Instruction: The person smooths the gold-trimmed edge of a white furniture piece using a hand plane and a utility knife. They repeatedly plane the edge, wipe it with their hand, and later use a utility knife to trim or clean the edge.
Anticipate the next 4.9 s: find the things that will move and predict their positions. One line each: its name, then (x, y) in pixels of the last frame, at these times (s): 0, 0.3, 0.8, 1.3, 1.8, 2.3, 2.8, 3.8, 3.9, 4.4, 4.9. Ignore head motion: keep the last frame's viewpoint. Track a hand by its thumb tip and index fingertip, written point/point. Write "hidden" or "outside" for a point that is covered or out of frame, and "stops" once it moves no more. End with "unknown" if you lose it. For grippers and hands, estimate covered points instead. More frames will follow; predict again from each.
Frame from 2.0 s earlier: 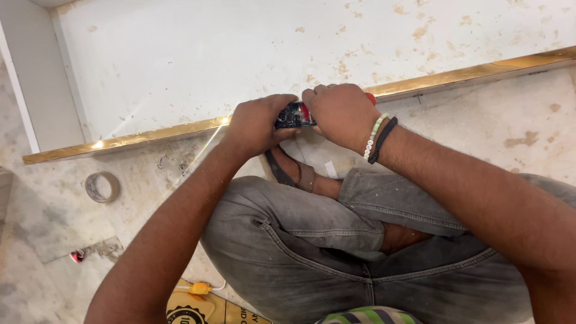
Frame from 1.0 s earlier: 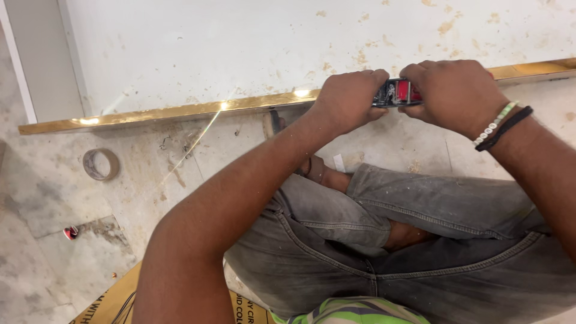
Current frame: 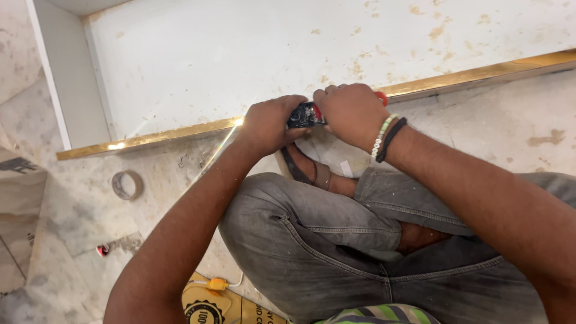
black and red hand plane: (317, 113) (318, 112) (308, 115) (267, 122) (496, 101) (474, 96) (474, 92) (470, 101) (468, 102) (469, 107) (457, 102)
left hand: (306, 136)/(303, 106) (304, 134)/(303, 105) (300, 136)/(295, 106) (261, 140)/(257, 111) (285, 88)/(277, 99) (276, 129)/(265, 116) (258, 116)/(248, 114) (294, 112)/(272, 112) (310, 105)/(288, 108) (358, 111)/(333, 102) (375, 121)/(358, 88)
right hand: (328, 125)/(326, 103) (324, 126)/(327, 105) (314, 128)/(320, 108) (279, 122)/(278, 113) (464, 131)/(488, 125) (453, 128)/(470, 116) (452, 125)/(474, 121) (451, 128)/(470, 118) (449, 131)/(468, 117) (450, 136)/(472, 111) (456, 116)/(462, 89)

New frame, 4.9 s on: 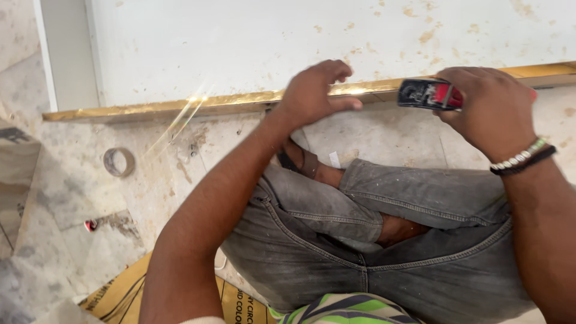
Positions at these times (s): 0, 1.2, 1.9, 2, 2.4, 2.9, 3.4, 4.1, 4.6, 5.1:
black and red hand plane: (437, 95) (458, 89) (434, 89) (426, 90) (397, 93) (351, 97) (320, 99) (290, 101) (249, 105) (447, 109)
left hand: (359, 109)/(345, 76) (438, 111)/(428, 83) (415, 110)/(409, 81) (407, 110)/(401, 82) (381, 113)/(374, 85) (337, 116)/(329, 90) (307, 114)/(301, 91) (282, 118)/(277, 93) (249, 120)/(243, 92) (326, 147)/(310, 80)
right hand: (436, 108)/(443, 81) (444, 109)/(450, 73) (423, 107)/(427, 73) (418, 108)/(421, 76) (390, 110)/(396, 78) (346, 115)/(349, 83) (317, 117)/(323, 91) (284, 114)/(289, 87) (250, 120)/(246, 93) (423, 120)/(430, 103)

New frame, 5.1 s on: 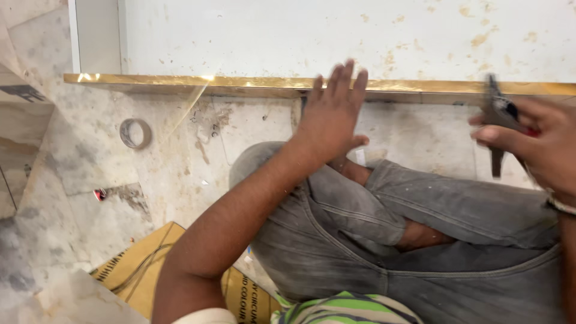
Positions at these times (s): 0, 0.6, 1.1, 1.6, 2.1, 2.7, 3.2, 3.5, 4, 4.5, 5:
black and red hand plane: (504, 119) (556, 98) (502, 97) (526, 96) (524, 96) (480, 95) (413, 93) (395, 92) (341, 90) (292, 88) (448, 114)
left hand: (361, 144)/(358, 71) (420, 165)/(420, 105) (436, 157)/(440, 95) (493, 115)/(502, 77) (492, 115)/(493, 84) (446, 112)/(452, 78) (386, 110)/(391, 78) (371, 110)/(376, 77) (324, 106)/(324, 75) (281, 106)/(278, 77) (325, 88)/(315, 56)
right hand: (477, 128)/(483, 110) (547, 105)/(541, 90) (493, 116)/(504, 78) (518, 117)/(524, 83) (515, 115)/(537, 90) (468, 115)/(486, 85) (407, 114)/(419, 84) (392, 114)/(403, 81) (342, 109)/(347, 79) (294, 105)/(297, 78) (440, 128)/(444, 111)

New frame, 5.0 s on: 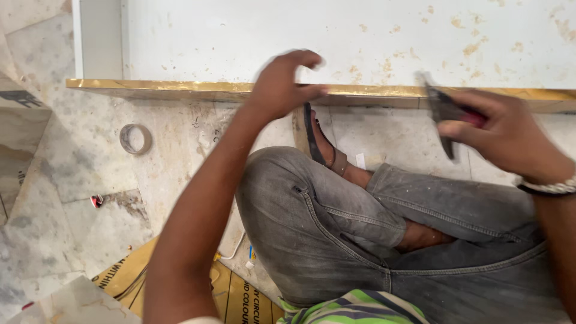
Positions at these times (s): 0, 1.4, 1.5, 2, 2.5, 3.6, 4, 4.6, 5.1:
black and red hand plane: (447, 115) (435, 161) (431, 166) (432, 165) (444, 160) outside outside outside outside
left hand: (329, 92)/(319, 60) (296, 90)/(291, 83) (302, 92)/(297, 83) (333, 94)/(321, 84) (376, 130)/(369, 65) (509, 125)/(539, 78) (501, 142)/(532, 103) (427, 140)/(426, 88) (427, 152)/(426, 100)
right hand: (441, 128)/(443, 113) (423, 162)/(429, 167) (418, 167)/(427, 174) (418, 166)/(424, 172) (435, 163)/(437, 166) outside outside outside outside

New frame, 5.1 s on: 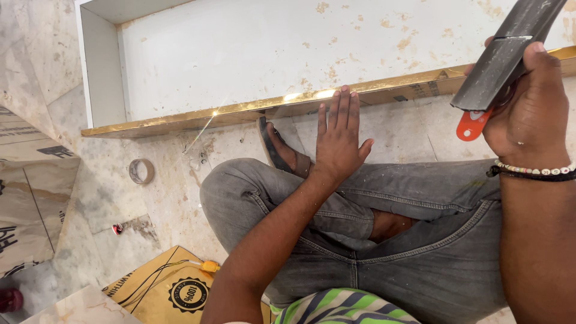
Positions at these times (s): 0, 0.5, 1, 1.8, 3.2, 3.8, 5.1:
black and red hand plane: (506, 54) (496, 58) (472, 70) (411, 85) (312, 99) (318, 99) (322, 99)
left hand: (371, 140)/(351, 93) (353, 124)/(316, 86) (351, 138)/(311, 95) (399, 111)/(391, 67) (303, 118)/(297, 90) (305, 118)/(299, 89) (308, 117)/(304, 85)
right hand: (538, 53)/(498, 54) (523, 57)/(488, 57) (493, 65)/(469, 59) (412, 106)/(399, 71) (315, 115)/(300, 86) (319, 114)/(310, 85) (323, 117)/(310, 84)

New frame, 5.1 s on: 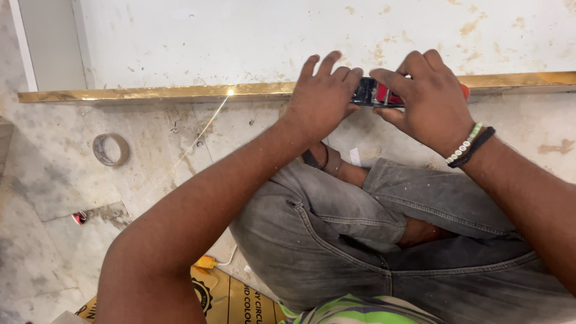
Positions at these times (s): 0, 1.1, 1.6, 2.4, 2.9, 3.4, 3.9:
black and red hand plane: (382, 93) outside outside (529, 82) (503, 77) (513, 109) (563, 89)
left hand: (354, 111)/(356, 70) (413, 90)/(382, 76) (373, 96)/(351, 83) (388, 98)/(381, 82) (411, 99)/(402, 89) (433, 122)/(398, 108) (405, 118)/(395, 101)
right hand: (380, 116)/(376, 74) outside outside/(549, 94) unknown

